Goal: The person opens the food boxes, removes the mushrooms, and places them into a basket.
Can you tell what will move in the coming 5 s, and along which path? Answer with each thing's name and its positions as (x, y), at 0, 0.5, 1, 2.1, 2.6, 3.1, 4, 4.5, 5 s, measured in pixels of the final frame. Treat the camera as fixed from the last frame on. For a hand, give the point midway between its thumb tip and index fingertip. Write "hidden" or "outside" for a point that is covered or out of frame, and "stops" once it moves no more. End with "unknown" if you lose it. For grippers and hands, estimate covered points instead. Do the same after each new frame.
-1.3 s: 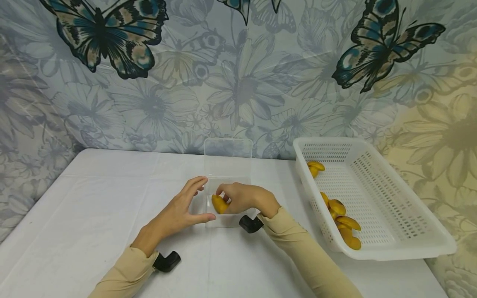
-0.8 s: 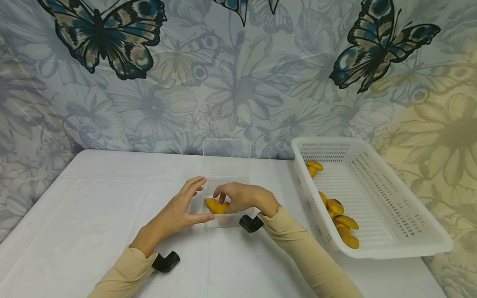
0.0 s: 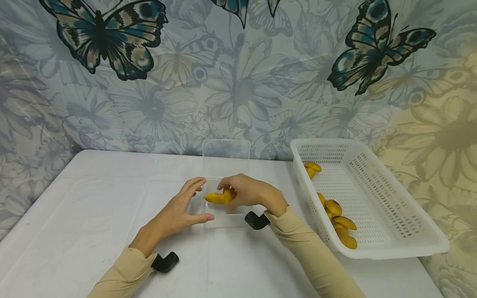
yellow mushroom: (221, 198) (229, 191) (244, 182) (308, 165) (322, 165) (325, 169) (323, 187) stops
right hand: (230, 200) (239, 194) (256, 187) (318, 169) (333, 167) (335, 171) (334, 186) (329, 177) (318, 171)

